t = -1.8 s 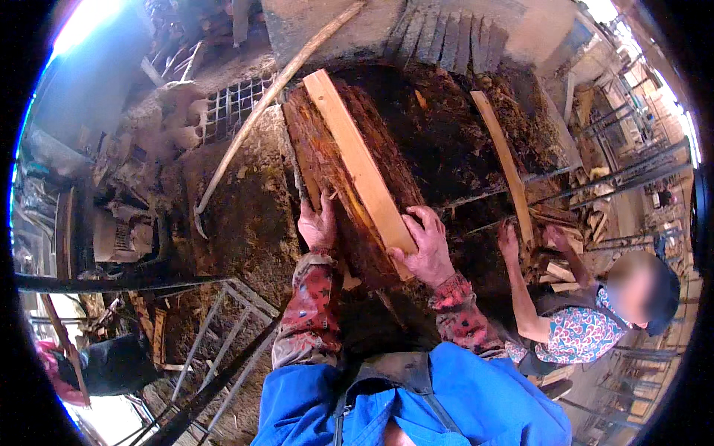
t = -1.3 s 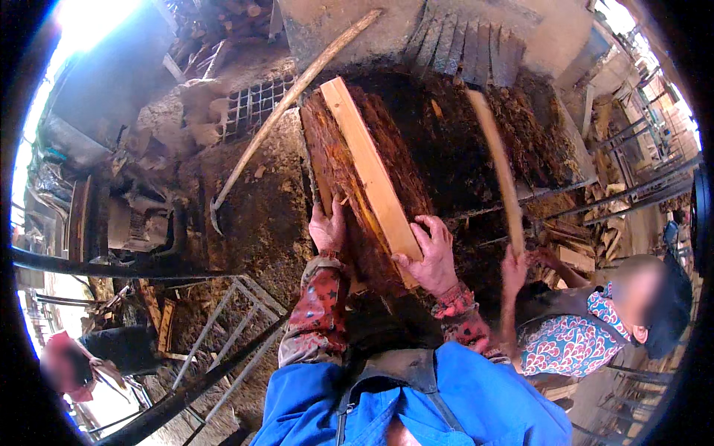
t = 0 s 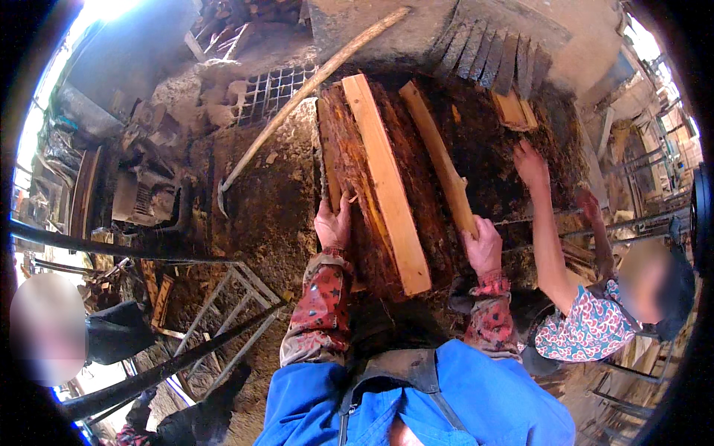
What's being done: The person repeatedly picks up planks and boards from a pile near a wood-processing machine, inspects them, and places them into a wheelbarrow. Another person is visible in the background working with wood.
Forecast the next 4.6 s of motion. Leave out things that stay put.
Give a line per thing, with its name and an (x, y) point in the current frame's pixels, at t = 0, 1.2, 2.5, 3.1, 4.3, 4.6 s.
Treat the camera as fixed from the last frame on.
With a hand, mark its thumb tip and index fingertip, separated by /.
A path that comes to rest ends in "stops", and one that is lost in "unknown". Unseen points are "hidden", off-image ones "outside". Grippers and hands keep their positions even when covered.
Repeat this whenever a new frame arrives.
narrow tan slab with a knot: (441, 159) (426, 169) stops
thin wavy-edged wood slab: hidden hidden (524, 154) (524, 154) (542, 172) (525, 208)
left hand: (344, 193)/(337, 200) (344, 191)/(338, 190) (358, 186)/(346, 197) (345, 196)/(337, 195) (337, 194)/(336, 198) (332, 198)/(331, 197)
right hand: (468, 233)/(474, 217) (433, 236)/(442, 218) (448, 230)/(454, 214) (434, 242)/(445, 225) (545, 219)/(554, 217) (506, 255)/(509, 259)

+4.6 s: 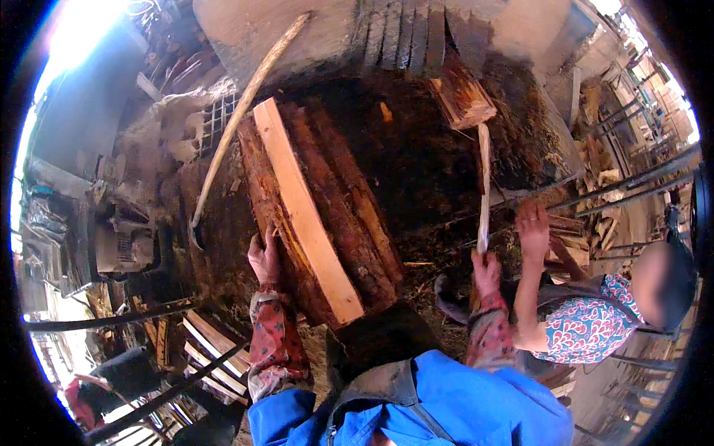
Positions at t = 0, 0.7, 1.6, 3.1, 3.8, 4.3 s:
thin wavy-edged wood slab: (484, 201) (407, 221) (338, 177) (353, 182) (350, 168) hidden
thin bark strip: hidden hidden (455, 219) (382, 166) (318, 173) (321, 165)
left hand: (268, 230)/(270, 227) (276, 226)/(276, 228) (275, 225)/(275, 225) (275, 228)/(274, 227) (269, 229)/(270, 229) (293, 228)/(270, 228)
right hand: (474, 253)/(480, 256) (433, 300)/(443, 285) (373, 256)/(384, 237) (423, 241)/(423, 221) (374, 203)/(384, 189) (356, 194)/(367, 193)

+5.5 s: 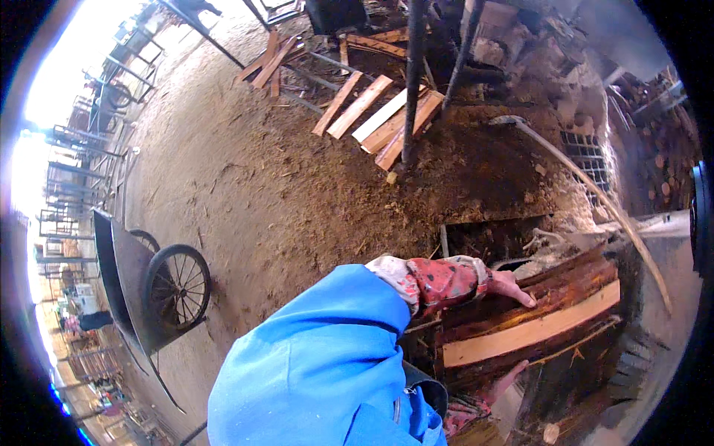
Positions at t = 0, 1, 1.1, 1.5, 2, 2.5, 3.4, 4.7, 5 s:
bundle of bark slabs with a pale plank: (535, 323) (529, 312) (529, 313) (540, 302) (394, 270) (190, 180) (129, 219) (123, 268) (126, 277)
thin bark strip: (563, 351) hidden hidden hidden hidden hidden (95, 232) (92, 274) (100, 277)
left hand: (532, 305)/(526, 297) (522, 314)/(522, 296) (522, 315)/(522, 295) (488, 351)/(515, 287) (254, 337)/(273, 251) (148, 279)/(149, 237) unknown
right hand: (527, 363)/(510, 348) (535, 350)/(527, 342) (536, 349)/(529, 341) (543, 332)/(543, 317) (456, 303)/(468, 271) (232, 205)/(249, 186) (124, 240)/(131, 228) (108, 264)/(114, 264) (107, 272)/(113, 270)

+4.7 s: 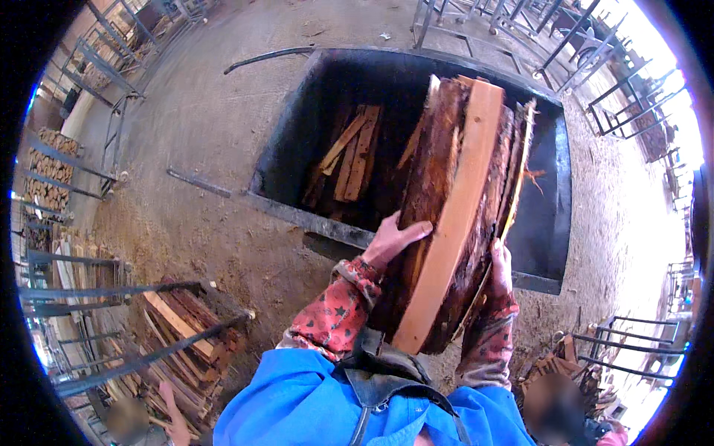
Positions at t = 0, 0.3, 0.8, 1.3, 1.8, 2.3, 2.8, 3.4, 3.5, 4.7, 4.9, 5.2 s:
bundle of bark slabs with a pale plank: (455, 212) (421, 151) (418, 163) (418, 163) (418, 163) hidden hidden hidden hidden hidden hidden hidden
thin bark strip: (508, 206) (464, 141) hidden hidden hidden hidden hidden hidden hidden hidden hidden hidden
left hand: (430, 225)/(420, 211) (401, 131)/(392, 143) (382, 219)/(370, 209) (402, 236)/(395, 223) (444, 248)/(442, 220) (434, 220)/(431, 201) (428, 237)/(436, 217) (425, 382)/(429, 372) (423, 391)/(427, 382) outside outside outside
right hand: (494, 239)/(483, 239) (464, 159)/(460, 168) (419, 251)/(429, 245) (407, 282)/(418, 273) (394, 381)/(396, 377) (379, 393)/(381, 388) (376, 406)/(377, 403) outside outside outside outside outside

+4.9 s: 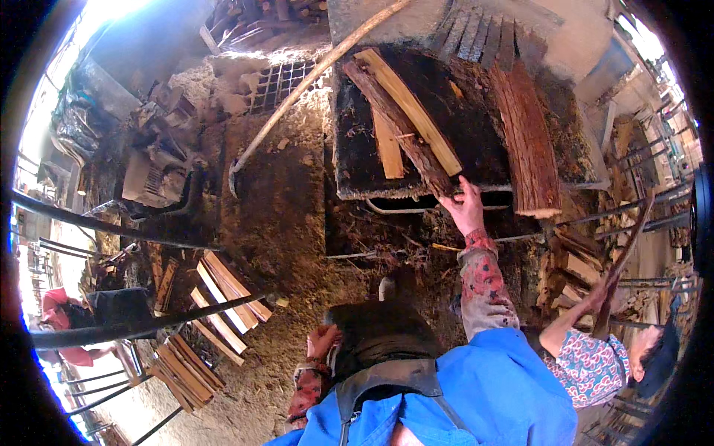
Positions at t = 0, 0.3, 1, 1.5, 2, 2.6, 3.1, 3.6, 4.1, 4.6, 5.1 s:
narrow bark-covered slab: (399, 128) (398, 122) (381, 118) (375, 113) (369, 121) (367, 113) (360, 133) stops
narrow yellowish wood slab: (413, 109) (413, 109) (395, 85) (419, 45) (419, 45) hidden hidden hidden hidden hidden hidden
wide bark slab with a pale edge: (625, 256) (625, 256) (625, 256) (432, 104) (403, 97) (398, 103) (396, 134) stops
sawn log bundle with stripped bark: hidden hidden (514, 61) (514, 61) (514, 61) (514, 61) (514, 61) (553, 123) (529, 143) (533, 170) (521, 194)
left hand: (333, 327)/(335, 328) (333, 291)/(334, 295) (335, 193)/(335, 191) (385, 133)/(363, 123) (381, 144)/(362, 128) (387, 146)/(367, 124) (362, 145)/(346, 130) (502, 167)/(497, 173) (486, 182)/(499, 188) (486, 216)/(480, 225) (478, 203)/(488, 215)
right hand: (441, 201)/(460, 180) (425, 204)/(440, 191) (440, 158)/(453, 152) (442, 142)/(464, 130) (408, 154)/(416, 134) (402, 154)/(422, 135) (571, 178)/(571, 181) (558, 185)/(548, 189) (524, 214)/(523, 212) (523, 204)/(518, 201) (517, 242)/(508, 237)

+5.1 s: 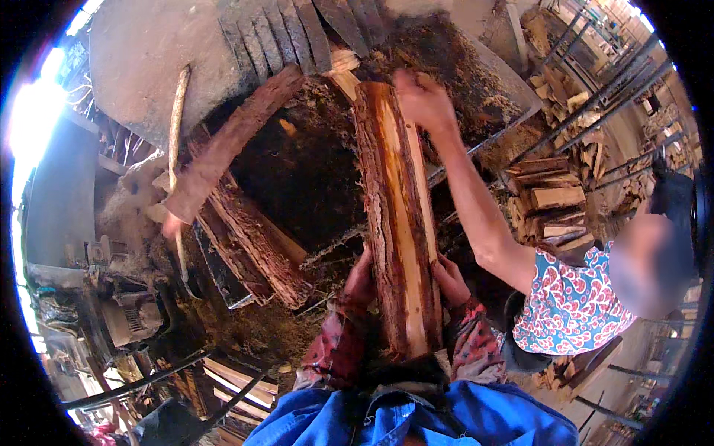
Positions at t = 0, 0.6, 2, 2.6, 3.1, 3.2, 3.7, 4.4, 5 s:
sawn log bundle with stripped bark: (399, 217) (384, 268) outside (556, 424) (578, 400) (588, 395) (603, 380) (600, 374) (600, 374)
pale bark-edged plank: hidden hidden (591, 413) (565, 389) (591, 369) (602, 365) (592, 365) (587, 388) outside
left hand: (364, 243)/(387, 244) (357, 275)/(366, 267) outside/(509, 436) (540, 409)/(540, 405) (570, 387)/(568, 385) (583, 384)/(580, 381) (589, 373)/(587, 368) (576, 405)/(576, 401) (533, 431)/(536, 421)
right hand: (431, 262)/(424, 253) (402, 301)/(408, 280) outside (526, 443)/(524, 428) (566, 418)/(558, 407) (576, 414)/(570, 404) (571, 398)/(578, 397) (555, 419)/(552, 413) outside

